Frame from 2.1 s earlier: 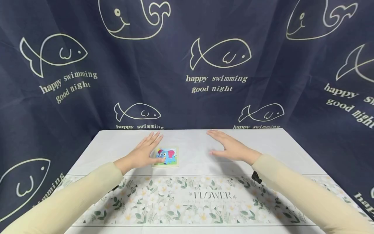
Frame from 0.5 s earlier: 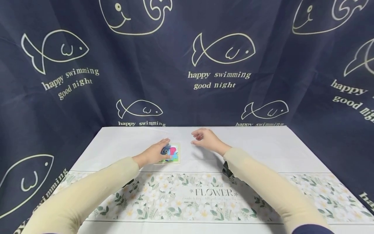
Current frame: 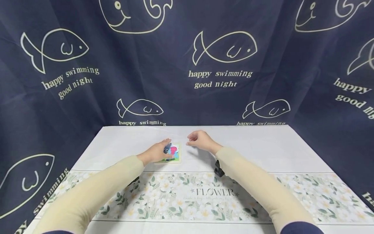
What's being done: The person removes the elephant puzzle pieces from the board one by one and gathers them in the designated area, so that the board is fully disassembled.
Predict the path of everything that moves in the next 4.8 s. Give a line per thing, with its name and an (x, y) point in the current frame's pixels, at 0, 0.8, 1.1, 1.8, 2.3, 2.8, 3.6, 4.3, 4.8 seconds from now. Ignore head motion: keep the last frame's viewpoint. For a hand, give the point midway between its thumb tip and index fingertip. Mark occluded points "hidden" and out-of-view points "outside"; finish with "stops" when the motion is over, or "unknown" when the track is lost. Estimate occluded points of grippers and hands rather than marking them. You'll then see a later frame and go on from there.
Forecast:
right hand: (191, 141) (182, 146) stops

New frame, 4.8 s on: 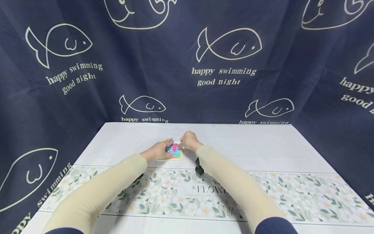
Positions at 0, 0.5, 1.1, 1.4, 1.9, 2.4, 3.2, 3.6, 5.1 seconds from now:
white and pink puzzle piece: (176, 144) (177, 143) (177, 143) (180, 143) (184, 140) (189, 136) (195, 136) stops
right hand: (182, 145) (183, 143) (184, 142) (186, 142) (190, 139) (195, 136) (201, 136) stops

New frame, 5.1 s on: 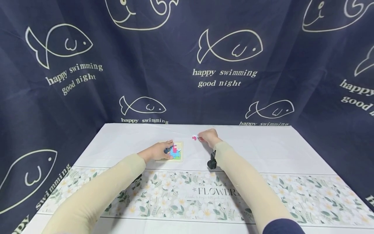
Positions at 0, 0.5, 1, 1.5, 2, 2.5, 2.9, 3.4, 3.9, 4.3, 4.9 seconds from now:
right hand: (203, 136) (203, 136) (203, 135) (197, 137) (192, 140) (185, 143) (183, 146) (181, 149) stops

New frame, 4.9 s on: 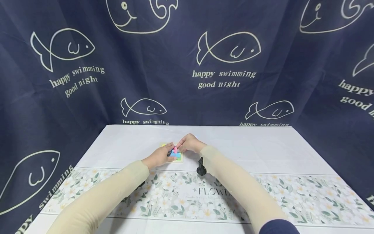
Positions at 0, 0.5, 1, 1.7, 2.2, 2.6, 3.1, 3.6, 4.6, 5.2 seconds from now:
pink, blue and white puzzle piece: (176, 150) (177, 150) (177, 150) (181, 147) (184, 145) (188, 144) (194, 139) (200, 137) (207, 138) (208, 138)
right hand: (181, 150) (182, 150) (182, 149) (187, 145) (190, 144) (193, 143) (199, 138) (206, 136) (214, 136) (215, 136)

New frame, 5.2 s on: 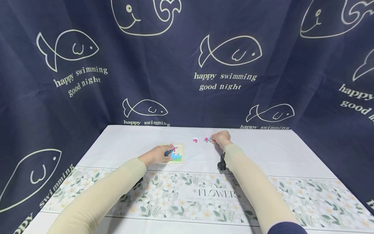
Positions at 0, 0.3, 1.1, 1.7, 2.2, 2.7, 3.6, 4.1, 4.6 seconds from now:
right hand: (216, 138) (216, 138) (215, 138) (212, 137) (209, 137) (200, 139) (191, 143) (187, 146) (184, 148)

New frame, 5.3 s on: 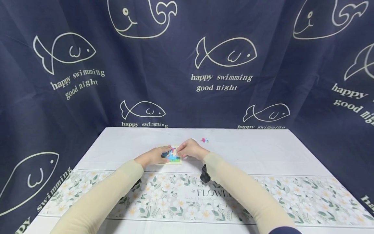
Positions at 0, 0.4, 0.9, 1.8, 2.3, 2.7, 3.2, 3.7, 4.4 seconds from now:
blue and green puzzle piece: (176, 159) (176, 159) (175, 159) (176, 157) (175, 156) (177, 154) (180, 151) (185, 146) (192, 144)
right hand: (180, 154) (180, 157) (179, 159) (180, 156) (180, 156) (181, 152) (184, 149) (189, 145) (197, 143)

